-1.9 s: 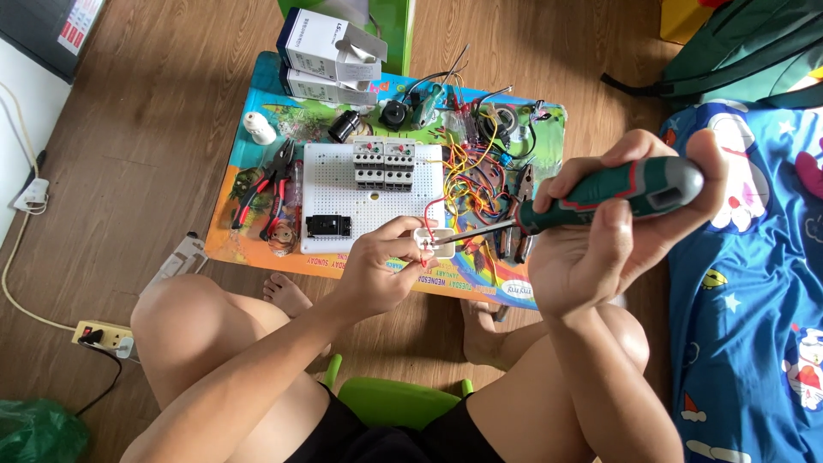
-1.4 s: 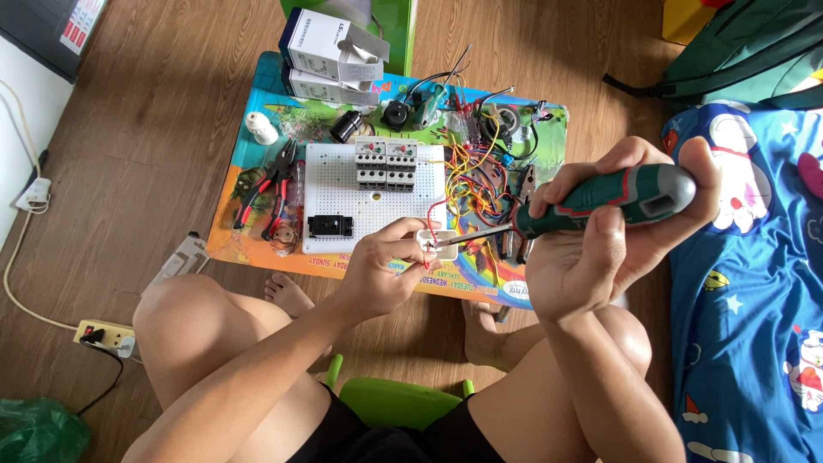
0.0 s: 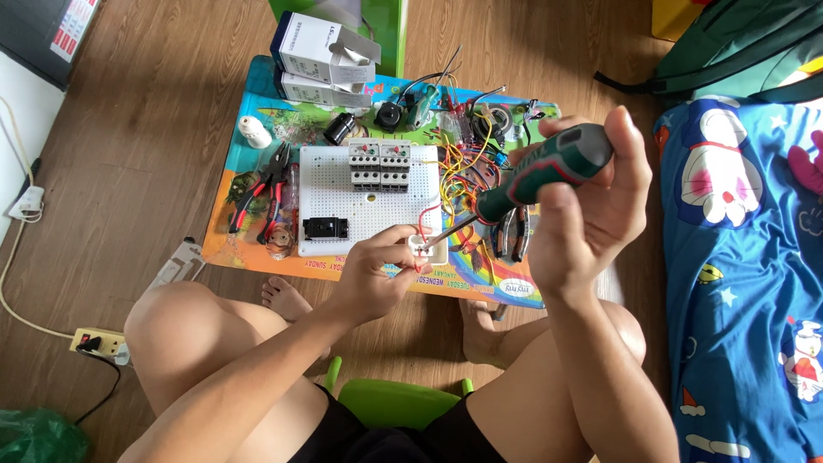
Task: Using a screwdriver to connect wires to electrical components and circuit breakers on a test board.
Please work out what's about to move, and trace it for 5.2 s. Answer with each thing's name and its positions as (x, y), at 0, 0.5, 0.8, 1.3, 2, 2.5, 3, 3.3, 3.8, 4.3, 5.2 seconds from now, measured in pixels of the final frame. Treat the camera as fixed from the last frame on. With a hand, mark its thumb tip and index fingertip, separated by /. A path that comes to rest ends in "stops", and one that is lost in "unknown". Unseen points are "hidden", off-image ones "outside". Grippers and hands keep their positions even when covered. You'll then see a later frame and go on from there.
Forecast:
green-handled screwdriver: (517, 190) (512, 193) (508, 199) (517, 200) (511, 200) (520, 202) (509, 201) (506, 205) (515, 203) (512, 203) (503, 218)
left hand: (426, 266)/(411, 280) (426, 267)/(407, 281) (425, 266)/(413, 278) (423, 264)/(402, 280) (419, 262)/(404, 276) (411, 258)/(406, 269) stops
right hand: (557, 187)/(619, 119) (577, 199)/(612, 127) (533, 220)/(607, 146) (559, 200)/(630, 143) (570, 216)/(624, 143) (545, 204)/(681, 143) (553, 215)/(636, 149) (583, 225)/(622, 153) (540, 222)/(654, 144) (558, 225)/(641, 148) (582, 241)/(624, 188)

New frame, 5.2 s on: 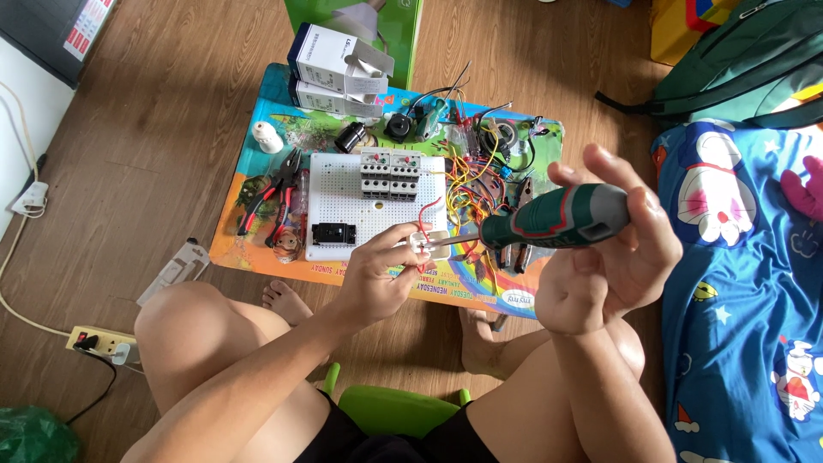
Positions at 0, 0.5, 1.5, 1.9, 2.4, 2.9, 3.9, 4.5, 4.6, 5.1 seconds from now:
right hand: (597, 250)/(639, 202) (604, 250)/(643, 221) (547, 266)/(630, 204) (560, 261)/(624, 209) (579, 260)/(636, 208) (601, 262)/(628, 213) (535, 257)/(644, 219) (549, 245)/(653, 213) (538, 246)/(660, 207) (578, 256)/(658, 194)

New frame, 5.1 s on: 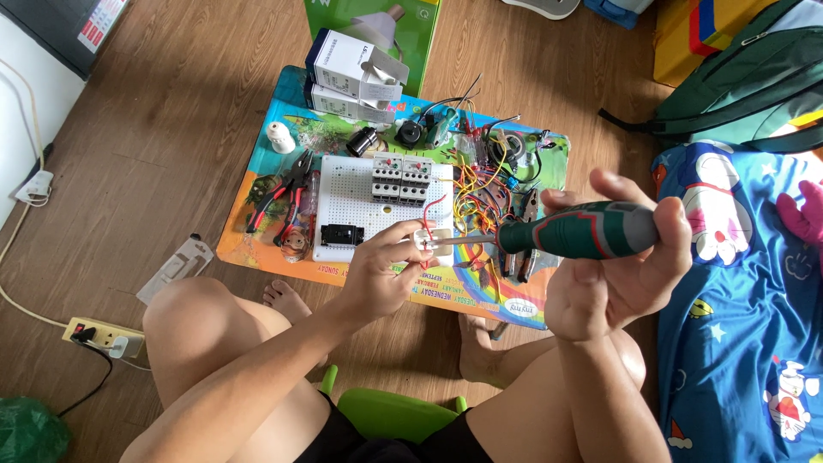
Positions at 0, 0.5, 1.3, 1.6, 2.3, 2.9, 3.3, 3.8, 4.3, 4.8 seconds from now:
right hand: (593, 266)/(675, 208) (617, 276)/(672, 216) (606, 276)/(668, 229) (586, 262)/(662, 224) (597, 274)/(653, 227) (567, 276)/(662, 237) (583, 264)/(650, 232) (606, 278)/(665, 235) (598, 266)/(680, 239) (606, 282)/(687, 227)

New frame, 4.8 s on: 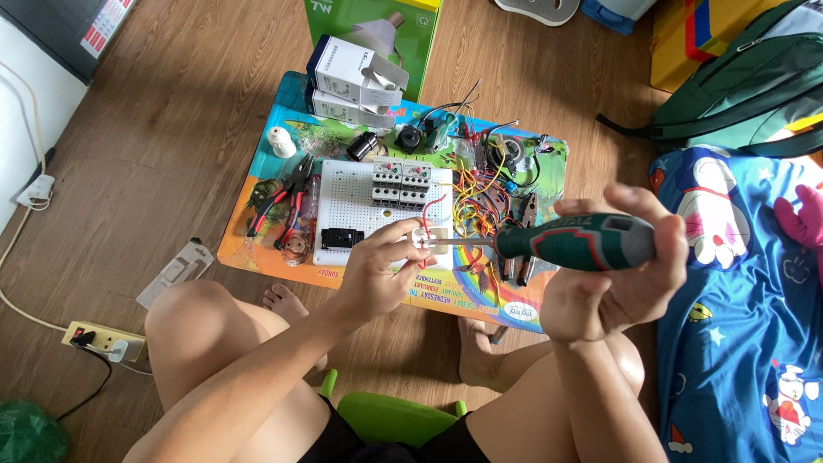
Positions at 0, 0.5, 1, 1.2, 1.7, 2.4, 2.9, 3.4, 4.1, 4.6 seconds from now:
green-handled screwdriver: (540, 242) (543, 243) (535, 237) (542, 240) (532, 240) (541, 242) (542, 244) (541, 244) (560, 211) (479, 218)
white switch with red wires: (430, 240) (433, 245) (427, 238) (428, 241) (428, 240) (432, 244) (432, 246) (431, 245) (412, 224) (401, 223)
left hand: (427, 261)/(424, 263) (429, 264)/(425, 264) (425, 258)/(422, 259) (428, 260)/(423, 261) (426, 260)/(423, 259) (429, 263)/(428, 264) (429, 264)/(426, 264) (427, 262)/(427, 263) (409, 240)/(408, 241) (399, 239)/(394, 244)
right hand: (602, 283)/(680, 228) (571, 263)/(672, 230) (586, 266)/(658, 220) (584, 261)/(673, 235) (599, 276)/(661, 230) (564, 259)/(664, 227) (565, 263)/(669, 233) (562, 262)/(669, 234) (647, 191)/(709, 159) (472, 185)/(491, 163)

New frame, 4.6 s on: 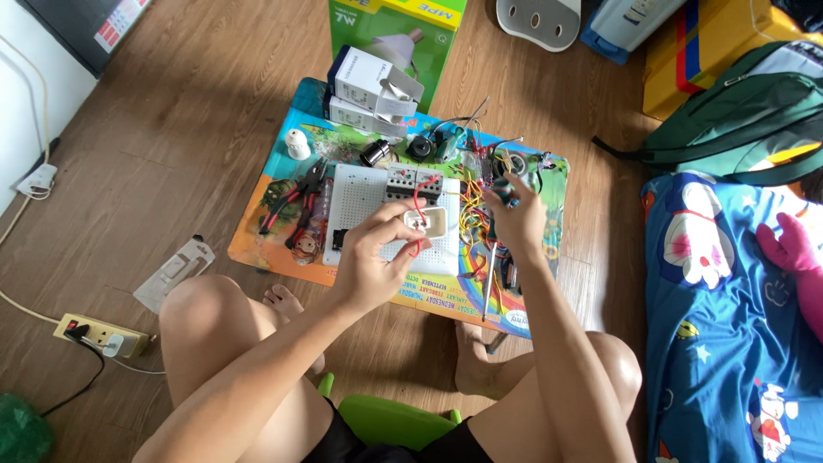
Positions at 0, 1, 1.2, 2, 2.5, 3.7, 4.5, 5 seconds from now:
green-handled screwdriver: (499, 221) (475, 246) (475, 246) hidden hidden hidden hidden hidden
white switch with red wires: (426, 223) (423, 219) (430, 218) (444, 220) (442, 226) (435, 219) (441, 229) (427, 219)
left hand: (423, 238)/(418, 242) (419, 240)/(419, 239) (424, 241)/(422, 240) (437, 243)/(442, 241) (417, 224)/(419, 222) (415, 217)/(414, 216) (424, 219)/(408, 233) (431, 241)/(435, 212)
right hand: (483, 194)/(502, 174) (485, 177)/(492, 166) (471, 206)/(455, 188) (459, 201)/(453, 200) (455, 203)/(456, 204) (438, 237)/(443, 193) (445, 244)/(443, 215) (451, 232)/(434, 212)

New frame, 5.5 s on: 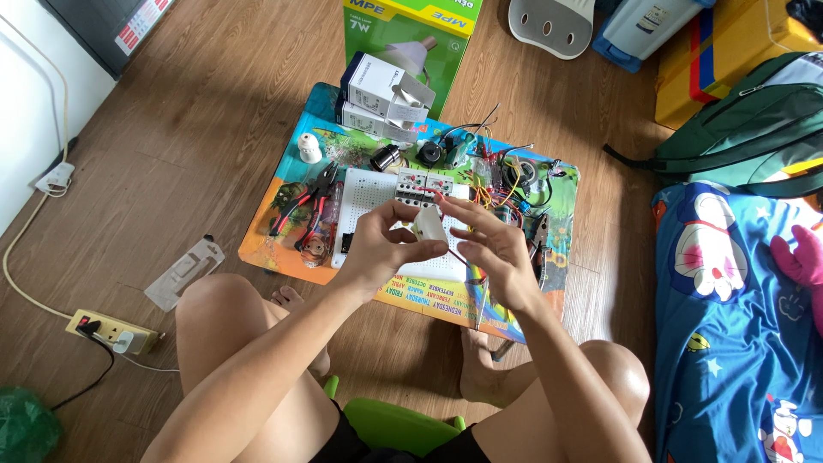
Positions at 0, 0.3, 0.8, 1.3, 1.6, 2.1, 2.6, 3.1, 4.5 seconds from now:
white switch with red wires: (431, 228) (439, 235) (452, 235) (448, 224) (451, 232) (451, 238) (445, 234) (437, 236) (419, 258)
left hand: (444, 249)/(428, 221) (444, 244)/(424, 231) (444, 248)/(445, 216) (432, 221)/(430, 218) (439, 231)/(435, 223) (443, 260)/(435, 224) (434, 254)/(432, 216) (433, 253)/(440, 219) (395, 243)/(398, 240)
right hand: (461, 245)/(442, 203) (434, 262)/(434, 215) (473, 219)/(443, 232) (464, 237)/(435, 226) (465, 259)/(443, 233) (463, 265)/(444, 228) (445, 259)/(446, 209) (452, 262)/(454, 210) (422, 269)/(425, 247)

